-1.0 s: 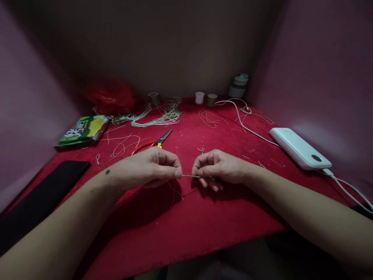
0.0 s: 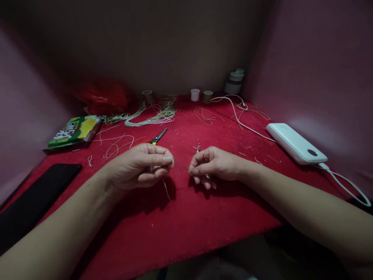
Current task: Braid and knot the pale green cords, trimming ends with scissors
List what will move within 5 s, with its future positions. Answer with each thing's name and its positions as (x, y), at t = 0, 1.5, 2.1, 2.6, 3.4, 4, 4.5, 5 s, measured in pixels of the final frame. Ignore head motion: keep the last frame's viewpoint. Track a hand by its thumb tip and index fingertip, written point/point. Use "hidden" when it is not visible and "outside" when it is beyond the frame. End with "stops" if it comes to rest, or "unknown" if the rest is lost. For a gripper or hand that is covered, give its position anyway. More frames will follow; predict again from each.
pale green braided cord piece: (197, 163) (195, 166) (195, 168) (197, 163) (193, 164) stops
left hand: (174, 160)/(174, 165) (189, 177)/(186, 186) (189, 175)/(187, 177) (170, 161)/(167, 165) (156, 148)/(154, 149) (191, 175)/(191, 178) (192, 175)/(187, 180) (187, 169)/(187, 174)
right hand: (191, 174)/(193, 176) (194, 172)/(198, 177) (193, 176)/(197, 180) (201, 173)/(203, 174) (195, 172)/(200, 173) (194, 172)/(196, 173) (195, 171)/(192, 167) (196, 170)/(191, 165)

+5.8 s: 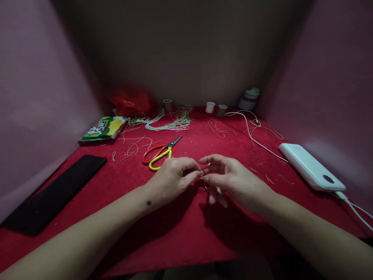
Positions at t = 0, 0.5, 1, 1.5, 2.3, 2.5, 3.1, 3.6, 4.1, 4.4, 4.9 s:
pale green braided cord piece: (205, 176) (203, 171) (203, 170) (205, 168) (202, 169) stops
left hand: (198, 173)/(200, 178) (194, 169)/(193, 174) (190, 170)/(190, 175) (201, 171)/(204, 163) (196, 172)/(199, 169) (192, 166)/(193, 168) (195, 163)/(194, 174) (197, 162)/(194, 170) (196, 172)/(194, 172) (194, 175)/(195, 175) (198, 167)/(197, 169)
right hand: (203, 179)/(199, 166) (197, 173)/(201, 180) (198, 170)/(201, 176) (201, 167)/(204, 176) (199, 169)/(201, 178) (200, 166)/(202, 175) (201, 162)/(201, 173) (198, 166)/(198, 176) (199, 166)/(201, 175) (199, 165)/(201, 174) (197, 166)/(199, 178)

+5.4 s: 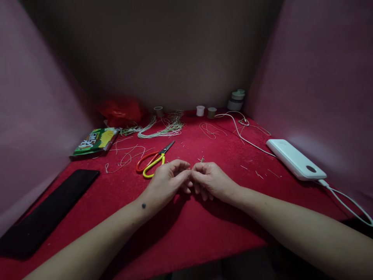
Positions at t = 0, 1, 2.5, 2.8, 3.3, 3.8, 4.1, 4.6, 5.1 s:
left hand: (192, 171)/(193, 170) (188, 171)/(192, 171) (193, 177)/(199, 179) (190, 174)/(197, 171) (192, 171)/(188, 177) (191, 171)/(188, 177) (188, 170)/(186, 176) (187, 173)/(185, 175) (195, 175)/(189, 172)
right hand: (190, 173)/(193, 183) (190, 179)/(190, 185) (193, 184)/(194, 194) (195, 182)/(190, 188) (189, 175)/(191, 186) (188, 169)/(190, 187) (191, 165)/(190, 181) (190, 171)/(192, 181) (188, 171)/(189, 186)

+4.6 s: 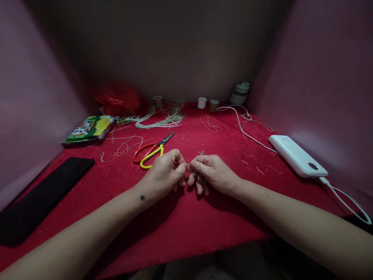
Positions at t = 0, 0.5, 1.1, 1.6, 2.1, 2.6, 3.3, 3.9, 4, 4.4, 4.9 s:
left hand: (186, 165)/(184, 167) (194, 167)/(188, 164) (193, 168)/(189, 159) (192, 161)/(195, 164) (191, 160)/(183, 155) (190, 161)/(187, 162) (190, 162)/(186, 162) (190, 162)/(188, 160) (188, 162)/(189, 160) (189, 166)/(192, 160) (185, 158)/(186, 160)
right hand: (189, 163)/(191, 173) (187, 163)/(188, 178) (190, 166)/(193, 173) (190, 175)/(190, 179) (189, 168)/(192, 175) (191, 163)/(192, 171) (193, 161)/(192, 167) (190, 162)/(192, 171) stops

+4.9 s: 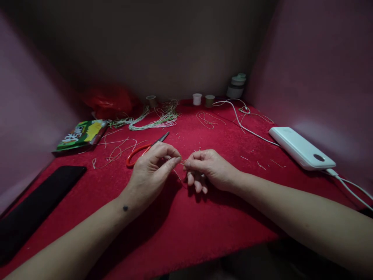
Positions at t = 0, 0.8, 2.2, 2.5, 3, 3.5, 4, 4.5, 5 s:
pale green braided cord piece: (184, 165) (189, 162) (192, 158) (191, 160) (190, 160) (187, 159) (185, 162) (185, 166) (185, 166)
left hand: (179, 159)/(180, 162) (184, 167)/(188, 175) (189, 175)/(189, 184) (189, 177)/(190, 186) (189, 174)/(189, 182) (185, 160)/(181, 165) (185, 159)/(184, 164) (185, 162)/(182, 154) (183, 165)/(181, 152)
right hand: (184, 164)/(188, 171) (187, 158)/(190, 165) (193, 151)/(189, 161) (191, 153)/(192, 163) (189, 152)/(191, 159) (189, 151)/(189, 158) (186, 157)/(187, 166) (185, 162)/(189, 172) (186, 164)/(189, 173)

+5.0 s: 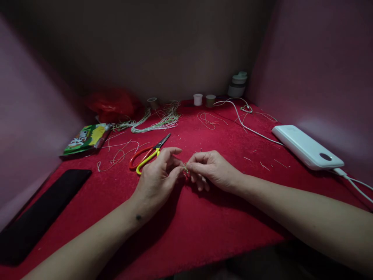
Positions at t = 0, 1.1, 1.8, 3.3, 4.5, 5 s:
left hand: (184, 167)/(182, 154) (183, 164)/(179, 154) (187, 166)/(183, 157) (187, 163)/(186, 165) (189, 163)/(183, 168) (190, 165)/(184, 170)
right hand: (187, 166)/(190, 175) (188, 162)/(191, 171) (186, 166)/(190, 174) (183, 180)/(188, 188) (187, 169)/(191, 176) (184, 166)/(191, 178)

